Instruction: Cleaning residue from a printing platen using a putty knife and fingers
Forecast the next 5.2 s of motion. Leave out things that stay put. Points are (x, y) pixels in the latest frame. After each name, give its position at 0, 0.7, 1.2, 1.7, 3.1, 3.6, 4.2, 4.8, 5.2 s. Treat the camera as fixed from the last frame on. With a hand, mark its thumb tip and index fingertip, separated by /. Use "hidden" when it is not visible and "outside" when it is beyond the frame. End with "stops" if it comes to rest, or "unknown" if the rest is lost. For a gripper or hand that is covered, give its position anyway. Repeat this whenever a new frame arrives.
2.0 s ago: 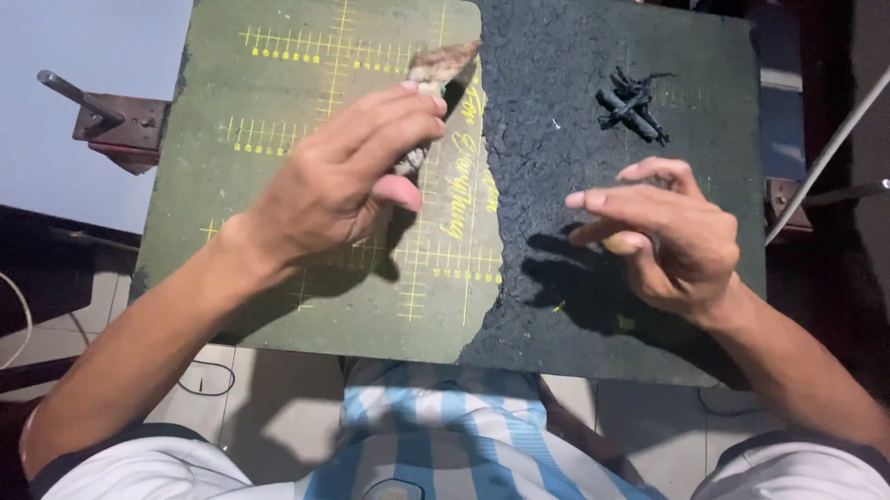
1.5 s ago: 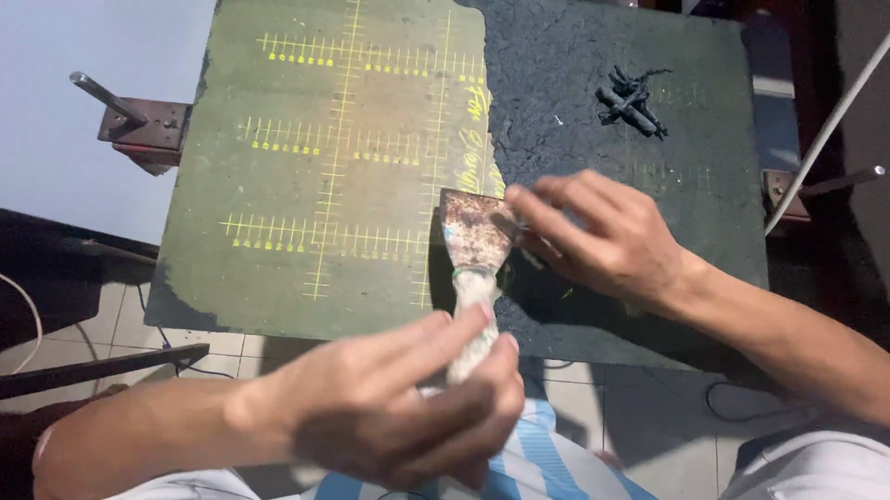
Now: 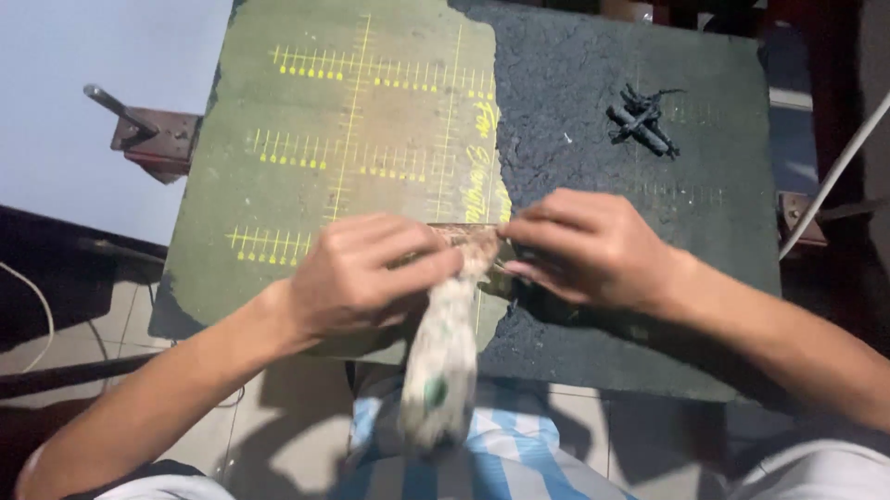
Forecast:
rusty putty knife with paint-stained handle: (452, 308) (418, 265) (420, 234) (434, 240) (446, 247) (451, 253) (455, 247) (459, 257) (458, 258)
left hand: (446, 274)/(455, 264) (461, 208)/(485, 208) (463, 189)/(482, 186) (470, 201)/(486, 192) (481, 195)/(459, 201) (468, 214)/(467, 212) (476, 199)/(477, 197) (471, 219)/(481, 213) (470, 209)/(476, 209)
right hand: (503, 270)/(504, 234) (500, 229)/(499, 232) (505, 201)/(501, 208) (508, 198)/(505, 203) (509, 193)/(508, 196) (512, 192)/(509, 204) (514, 189)/(510, 188) (516, 192)/(513, 199) (513, 195)/(510, 200)

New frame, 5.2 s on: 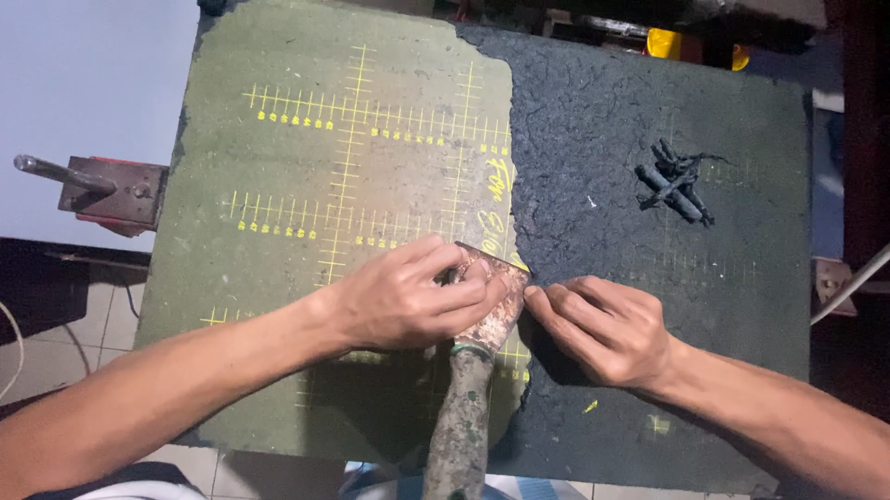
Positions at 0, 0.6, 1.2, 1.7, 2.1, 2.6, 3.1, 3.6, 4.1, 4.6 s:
rusty putty knife with paint-stained handle: (470, 367) (489, 361) (498, 380) (480, 377) (494, 372) (499, 372) (495, 369) (501, 365) (501, 373) (510, 365)
left hand: (483, 299)/(489, 295) (492, 293)/(496, 289) (500, 298)/(510, 287) (484, 302)/(489, 292) (497, 304)/(507, 292) (497, 309)/(509, 292) (485, 311)/(504, 295) (498, 297)/(507, 290) (494, 304)/(499, 293) (498, 295)/(499, 288)
right hand: (538, 304)/(533, 303) (549, 286)/(547, 292) (560, 292)/(549, 291) (542, 300)/(543, 307) (547, 297)/(542, 294) (558, 296)/(551, 296) (544, 285)/(541, 293) (551, 283)/(545, 286) (550, 291)/(545, 292) (553, 287)/(547, 283)

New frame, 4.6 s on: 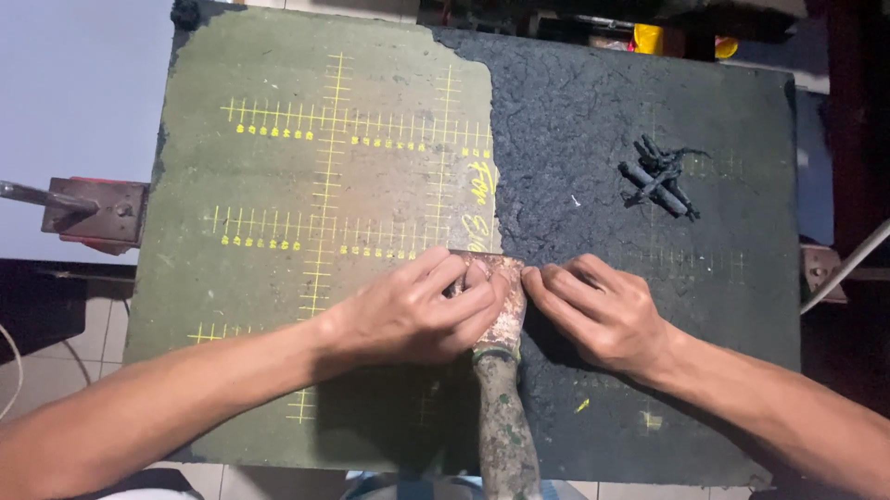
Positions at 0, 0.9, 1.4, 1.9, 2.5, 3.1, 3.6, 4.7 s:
rusty putty knife with paint-stained handle: (496, 369) (501, 374) (514, 361) (476, 375) (499, 386) (490, 379) (491, 369) (491, 369)
left hand: (482, 300)/(484, 293) (492, 300)/(491, 297) (491, 287)/(499, 279) (471, 294)/(468, 292) (497, 314)/(499, 301) (480, 296)/(489, 287) (476, 278)/(496, 273) (479, 298)/(501, 273)
right hand: (536, 290)/(531, 286) (538, 284)/(534, 287) (551, 273)/(533, 274) (552, 257)/(549, 254) (532, 292)/(536, 287) (528, 291)/(526, 291) (524, 285)/(524, 285) (524, 280)/(522, 283)

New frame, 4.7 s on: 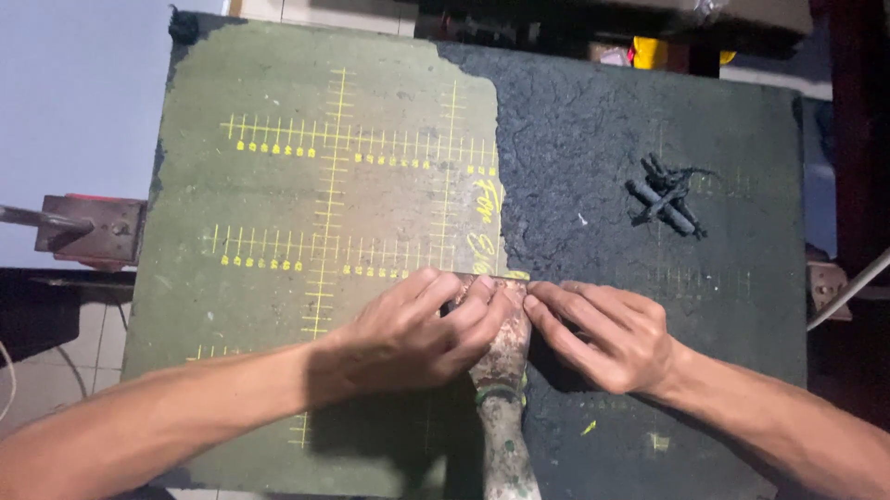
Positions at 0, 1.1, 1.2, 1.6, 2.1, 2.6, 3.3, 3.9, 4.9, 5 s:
rusty putty knife with paint-stained handle: (499, 400) (505, 383) (505, 385) (501, 397) (501, 395) (504, 383) (486, 389) (507, 384) (495, 399) (496, 398)
left hand: (486, 326)/(508, 300) (491, 298)/(508, 284) (491, 300)/(508, 284) (493, 306)/(508, 288) (487, 305)/(500, 292) (490, 296)/(504, 284) (484, 307)/(489, 299) (491, 297)/(500, 289) (492, 310)/(504, 296) (496, 309)/(505, 298)
right hand: (532, 309)/(530, 310) (543, 304)/(537, 298) (541, 301)/(536, 298) (547, 311)/(539, 306) (542, 315)/(536, 308) (544, 298)/(536, 295) (538, 304)/(532, 305) (542, 293)/(535, 293) (541, 300)/(535, 304) (541, 304)/(543, 299)

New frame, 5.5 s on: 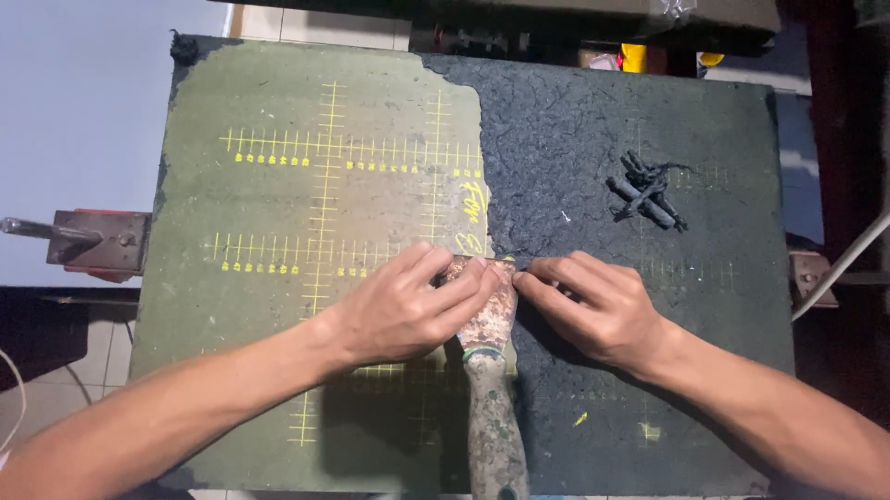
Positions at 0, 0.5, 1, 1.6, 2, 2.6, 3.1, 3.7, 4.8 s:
rusty putty knife with paint-stained handle: (485, 372) (495, 365) (484, 367) (486, 367) (491, 362) (494, 368) (497, 353) stops
left hand: (479, 296)/(485, 283) (483, 288)/(487, 276) (478, 293)/(481, 283) (478, 284)/(484, 272) (481, 285)/(487, 273) (483, 289)/(489, 275) (480, 273)/(491, 261) stops
right hand: (529, 287)/(519, 290) (528, 275)/(519, 279) (524, 277)/(518, 285) (531, 271)/(518, 281) (529, 272)/(519, 282) (534, 267)/(520, 282) (535, 256)/(516, 269) (528, 262)/(518, 274) (522, 259)/(516, 270)

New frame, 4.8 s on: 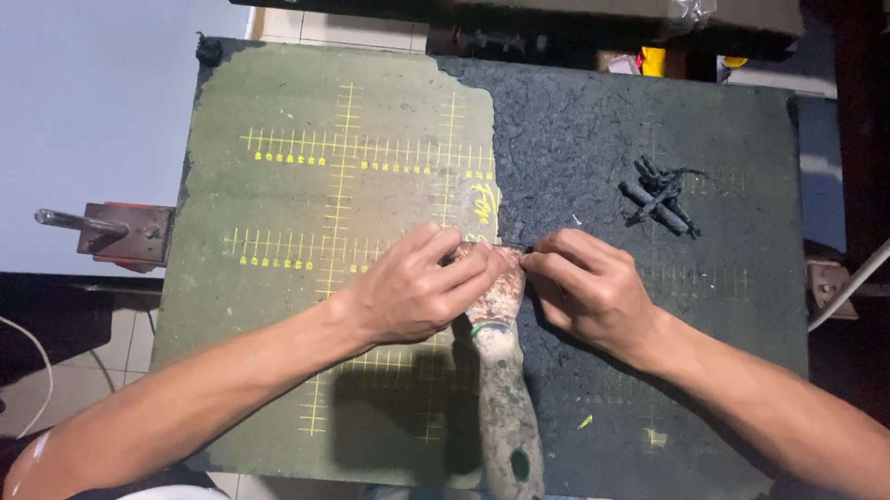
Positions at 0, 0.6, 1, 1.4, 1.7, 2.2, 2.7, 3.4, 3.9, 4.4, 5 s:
rusty putty knife with paint-stained handle: (496, 351) (497, 339) (485, 362) (477, 364) (474, 370) (472, 363) (476, 359) (476, 363) (495, 308) (421, 234) (414, 256)
small strip of dark residue: (516, 246) (517, 227) (520, 228) (520, 228) (516, 236) (581, 204) hidden hidden hidden hidden hidden
left hand: (481, 276)/(493, 264) (484, 258)/(504, 243) (476, 282)/(491, 271) (468, 285)/(491, 267) (458, 288)/(494, 273) (451, 287)/(501, 272) (450, 282)/(498, 269) (456, 286)/(496, 277) (463, 298)/(502, 278) (487, 303)/(467, 338) (490, 302)/(469, 324)
right hand: (530, 262)/(524, 273) (540, 242)/(540, 255) (531, 268)/(525, 284) (551, 278)/(535, 260) (519, 232)/(527, 224) (591, 203)/(609, 207) (671, 204)/(683, 216) (530, 291)/(533, 276) (507, 269)/(504, 275) (504, 267)/(499, 269) (506, 282)/(494, 263)

